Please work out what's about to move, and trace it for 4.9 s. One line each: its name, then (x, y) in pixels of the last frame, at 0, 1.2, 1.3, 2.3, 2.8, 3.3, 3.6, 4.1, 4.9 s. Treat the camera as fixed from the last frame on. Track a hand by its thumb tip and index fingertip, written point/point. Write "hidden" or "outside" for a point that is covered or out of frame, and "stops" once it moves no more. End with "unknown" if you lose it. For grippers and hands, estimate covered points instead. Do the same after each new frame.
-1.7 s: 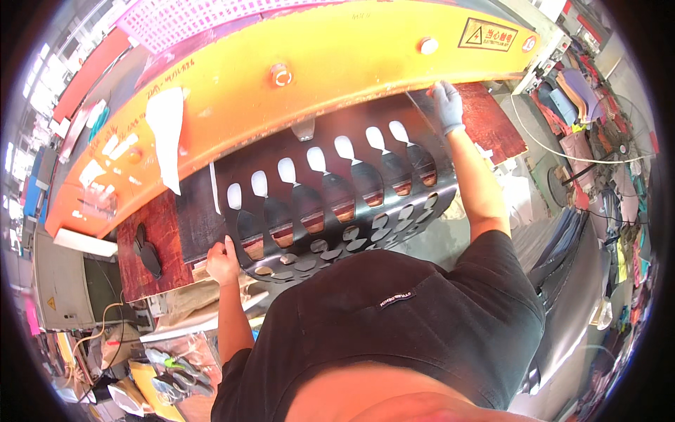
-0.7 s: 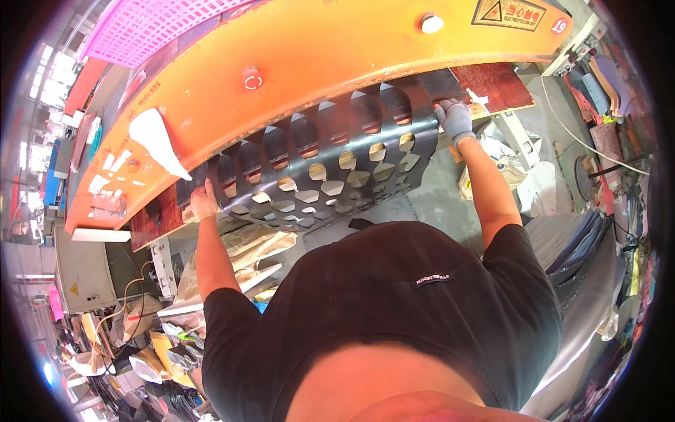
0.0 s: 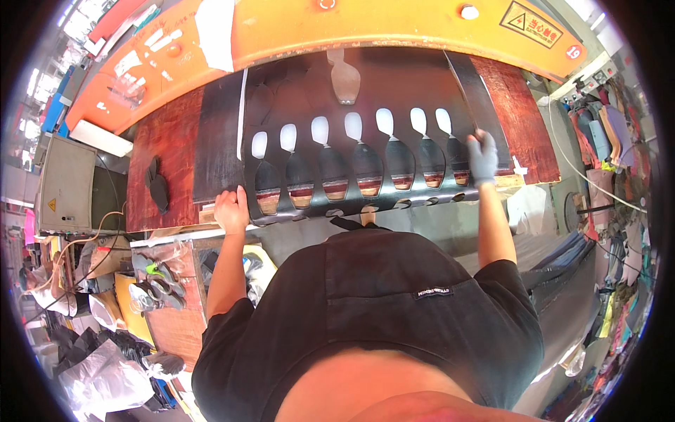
sole-shaped metal cutting die: (343, 76) (380, 120) (380, 121) (369, 119) (369, 119) (369, 119) (369, 119) (388, 186) (439, 277)
black sheet with sole-shaped cutouts: (350, 153) (357, 197) (357, 197) (371, 207) (372, 213) (361, 221) (379, 266) (376, 318) (376, 326)
red wooden sliding table with cutting mat: (346, 127) (355, 178) (355, 178) (374, 183) (374, 196) (366, 192) (379, 234) (386, 303) (386, 315)
left hand: (241, 189)/(238, 205) (297, 218)/(285, 198) (291, 224)/(278, 204) (252, 253)/(242, 247) (247, 243)/(237, 238) (249, 243)/(240, 239) (268, 302)/(256, 294) (290, 364)/(278, 358) (295, 372)/(284, 367)
right hand: (470, 138)/(477, 132) (373, 142)/(383, 116) (379, 139)/(391, 114) (533, 119)/(526, 115) (489, 205)/(491, 206) (490, 211)/(492, 211) (500, 261)/(501, 259) (396, 292)/(416, 261) (430, 302)/(444, 273)

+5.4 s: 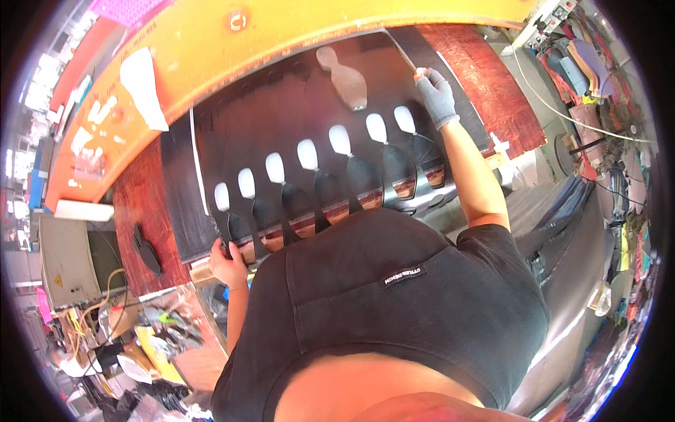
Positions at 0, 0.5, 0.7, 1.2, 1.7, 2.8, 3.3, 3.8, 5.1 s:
sole-shaped metal cutting die: (343, 78) (343, 78) (343, 78) (343, 78) (343, 78) (414, 127) (438, 129) (440, 126) (429, 128)
black sheet with sole-shaped cutouts: (314, 164) (292, 107) (294, 99) (289, 97) (310, 138) (335, 210) (343, 209) stops
red wooden sliding table with cutting mat: (314, 140) (297, 99) (296, 96) (293, 82) (311, 119) (335, 179) stops
left hand: (231, 244)/(219, 239) (200, 166)/(192, 165) (196, 154)/(189, 153) (191, 152)/(184, 153) (209, 207)/(200, 204) (248, 306)/(238, 301) (268, 261)/(248, 247) (364, 140)/(343, 132) (383, 140)/(368, 117)
right hand: (414, 75)/(413, 74) outside (399, 30)/(401, 35) (403, 67)/(409, 71) (443, 119)/(448, 122) (390, 122)/(392, 97) (412, 116)/(410, 99) (400, 129)/(405, 102) (398, 128)/(398, 103)

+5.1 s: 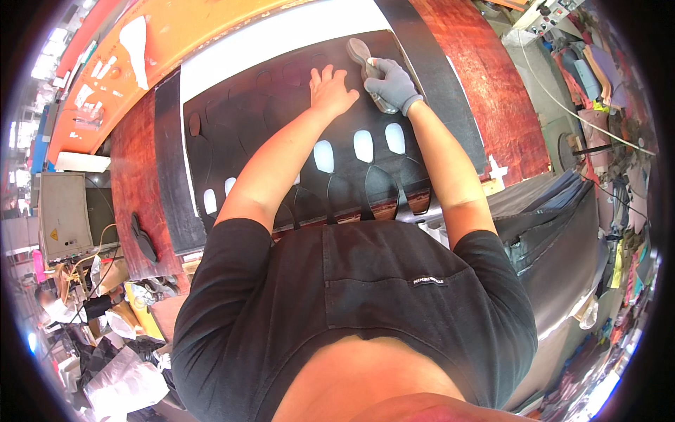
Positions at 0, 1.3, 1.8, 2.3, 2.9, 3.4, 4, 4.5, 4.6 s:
sole-shaped metal cutting die: (371, 74) (371, 74) (357, 53) (385, 80) (390, 80) (388, 79) (384, 83) (373, 71) (373, 71)
left hand: (354, 94)/(342, 73) (345, 121)/(347, 109) (299, 190)/(300, 185) (300, 203)/(301, 197) (308, 200)/(309, 195) (308, 200)/(310, 195) (278, 212)/(278, 205) (214, 246)/(203, 240) (214, 245)/(202, 239)
right hand: (367, 83)/(372, 61) (358, 84)/(373, 62) (366, 60)/(358, 51) (384, 88)/(378, 69) (369, 92)/(377, 74) (366, 94)/(374, 78) (371, 92)/(386, 74) (461, 176)/(465, 172) (459, 180)/(462, 177)

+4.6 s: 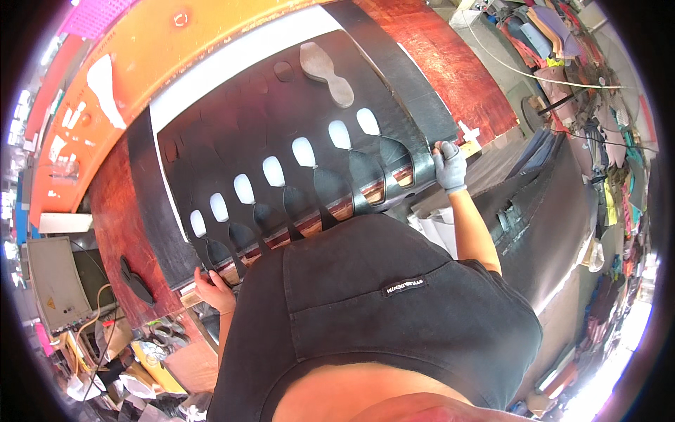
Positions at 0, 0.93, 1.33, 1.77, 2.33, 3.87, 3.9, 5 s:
sole-shaped metal cutting die: (326, 74) (326, 74) (326, 74) (326, 74) (326, 74) (387, 146) (387, 146) (362, 173)
black sheet with sole-shaped cutouts: (285, 158) (292, 186) (319, 191) (304, 194) (337, 246) (356, 279) stops
red wooden sliding table with cutting mat: (280, 135) (291, 161) (315, 166) (301, 163) (327, 208) (356, 236) stops
left hand: (211, 272)/(197, 269) (204, 260)/(199, 259) (200, 256)/(196, 259) (196, 243)/(193, 247) (256, 318)/(246, 316) (428, 282)/(423, 266) (427, 282)/(422, 265) (411, 198)/(390, 181)
right hand: (437, 151)/(439, 147) (432, 57)/(418, 56) (415, 133)/(416, 136) (409, 128)/(408, 129) (459, 197)/(460, 194) (446, 238)/(450, 223) (445, 238)/(449, 223) (448, 268)/(456, 247)

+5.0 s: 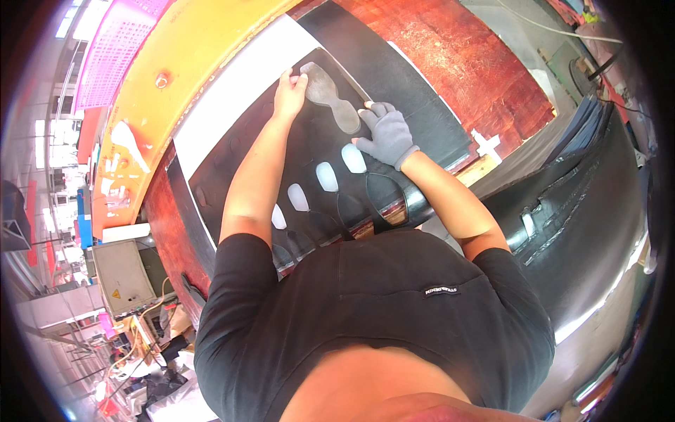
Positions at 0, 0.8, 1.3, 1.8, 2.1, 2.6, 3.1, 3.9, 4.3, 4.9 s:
sole-shaped metal cutting die: (330, 97) (332, 96) (319, 80) (336, 98) (333, 96) (329, 98) (329, 97) (330, 101) (330, 101) hidden
black sheet with sole-shaped cutouts: (298, 174) (298, 174) (298, 174) (298, 174) (298, 174) (298, 174) (298, 174) (296, 187) (300, 191) (304, 185)
red wooden sliding table with cutting mat: (311, 137) (311, 137) (311, 137) (311, 137) (311, 137) (311, 137) (311, 137) (300, 149) (303, 158) (312, 176)
left hand: (304, 76)/(291, 71) (318, 104)/(336, 92) (320, 60)/(317, 68) (324, 90)/(316, 96) (304, 96)/(299, 91) (307, 73)/(303, 64) (302, 75)/(303, 64) (316, 259)/(311, 252) (317, 252)/(309, 246) (317, 239)/(310, 237)
right hand: (357, 140)/(363, 114) (373, 120)/(376, 104) (371, 119)/(384, 89) (345, 137)/(354, 98) (346, 129)/(352, 94) (342, 136)/(348, 100) (342, 136)/(347, 100) (421, 171)/(427, 170) (420, 170)/(424, 169) (412, 138)/(409, 131)

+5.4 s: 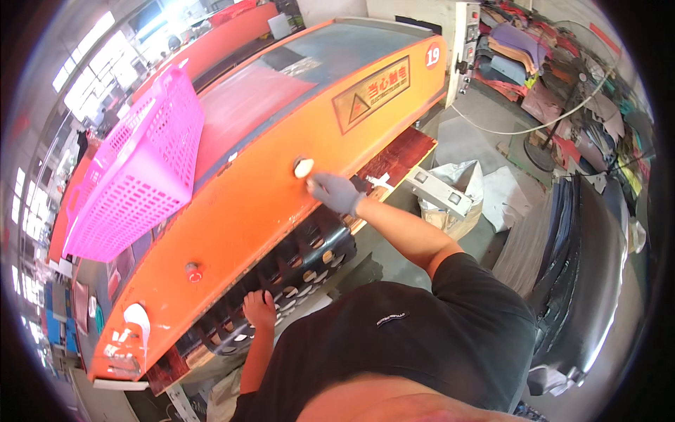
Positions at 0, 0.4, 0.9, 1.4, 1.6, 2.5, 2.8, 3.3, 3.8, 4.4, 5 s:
sole-shaped metal cutting die: hidden hidden hidden (348, 267) (363, 281) (457, 277) stops
black sheet with sole-shaped cutouts: (272, 276) (278, 274) (287, 291) (319, 342) (328, 353) (338, 353) (339, 353) (341, 357) (330, 362) (329, 363) (330, 358)
red wooden sliding table with cutting mat: (280, 258) (286, 253) (286, 269) (318, 325) (327, 337) (354, 348) stops
black cut sole pieces: hidden hidden hidden hidden hidden hidden hidden hidden hidden (373, 299) (407, 218)
left hand: (268, 293)/(262, 293) (266, 288)/(261, 293) (294, 317)/(287, 321) (358, 380)/(348, 387) (380, 398)/(369, 402) (373, 390)/(368, 386) (390, 325)/(386, 312) (371, 308)/(363, 291) (359, 293)/(363, 290) (352, 302)/(361, 303) (351, 307)/(363, 296)
right hand: (312, 186)/(312, 186) (344, 213)/(348, 213) (377, 240)/(380, 237) (349, 256)/(351, 230) (355, 278)/(354, 251) (403, 276)/(397, 261) (410, 288)/(410, 268) (406, 288)/(408, 268) (386, 326)/(384, 313) (391, 312)/(384, 289) (404, 223)/(401, 213)

